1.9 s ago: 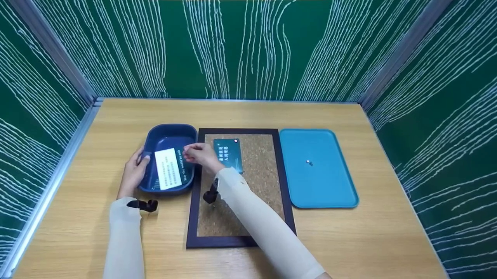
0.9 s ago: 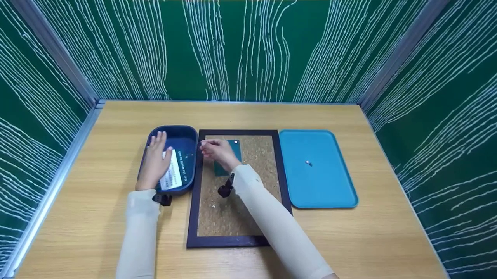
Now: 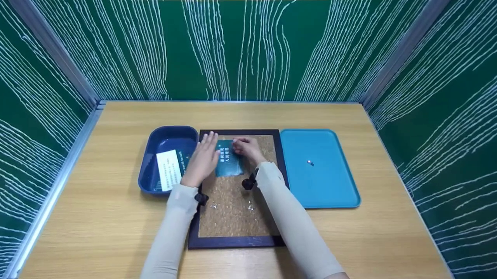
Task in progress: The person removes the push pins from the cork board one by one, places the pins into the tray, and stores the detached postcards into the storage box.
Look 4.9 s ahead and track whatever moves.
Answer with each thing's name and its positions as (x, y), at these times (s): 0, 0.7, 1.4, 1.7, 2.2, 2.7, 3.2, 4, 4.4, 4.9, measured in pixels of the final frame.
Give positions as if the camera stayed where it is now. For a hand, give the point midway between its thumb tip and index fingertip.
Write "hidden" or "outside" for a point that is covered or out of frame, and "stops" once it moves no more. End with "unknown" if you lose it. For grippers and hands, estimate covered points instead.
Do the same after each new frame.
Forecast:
left hand: (228, 140) (242, 149) (245, 155) stops

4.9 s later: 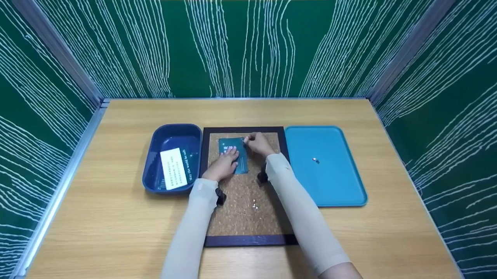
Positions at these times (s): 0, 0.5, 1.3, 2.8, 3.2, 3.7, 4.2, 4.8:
silver push pin: (245, 141) (248, 140) (267, 139) (293, 139) (299, 139) (307, 142) (312, 144) (316, 149)
right hand: (255, 140) (261, 139) (278, 138) (305, 138) (311, 139) (318, 141) (324, 143) (328, 148)

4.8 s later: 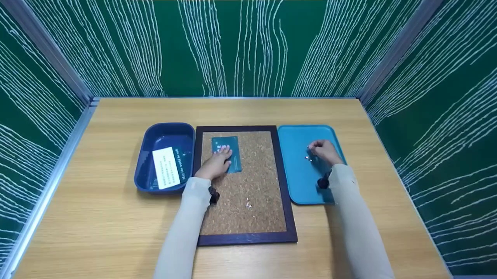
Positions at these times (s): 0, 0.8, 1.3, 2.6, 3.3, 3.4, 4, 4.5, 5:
right hand: (320, 146) (321, 151) (320, 151) (322, 149) (324, 136) (324, 134) (310, 130) (293, 129) (277, 132)

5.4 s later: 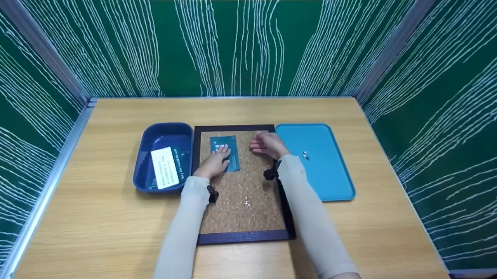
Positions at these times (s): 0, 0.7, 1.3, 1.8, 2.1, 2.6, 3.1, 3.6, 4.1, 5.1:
right hand: (265, 135) (254, 142) (252, 143) (252, 144) (251, 144) (251, 145) (250, 145) (248, 146) (247, 147) (246, 151)

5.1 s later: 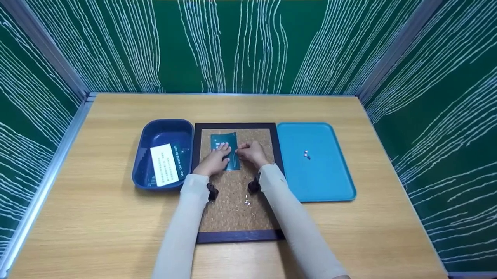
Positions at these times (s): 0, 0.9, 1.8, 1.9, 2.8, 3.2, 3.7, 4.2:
left hand: (241, 151) (240, 145) (209, 127) (204, 126) (157, 132) (146, 140) (144, 147) (147, 149)

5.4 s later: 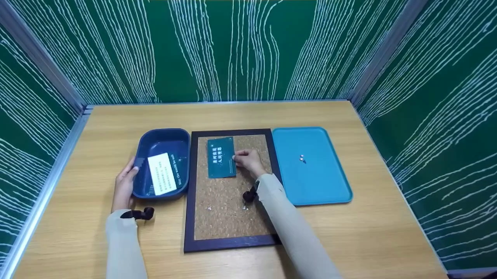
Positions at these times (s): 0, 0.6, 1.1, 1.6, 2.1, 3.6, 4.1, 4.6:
teal postcard with white Chinese characters: (221, 157) (217, 155) (210, 152) (199, 150) (185, 152) (164, 160) stops
right hand: (244, 155) (241, 153) (234, 150) (223, 149) (210, 150) (187, 157) stops

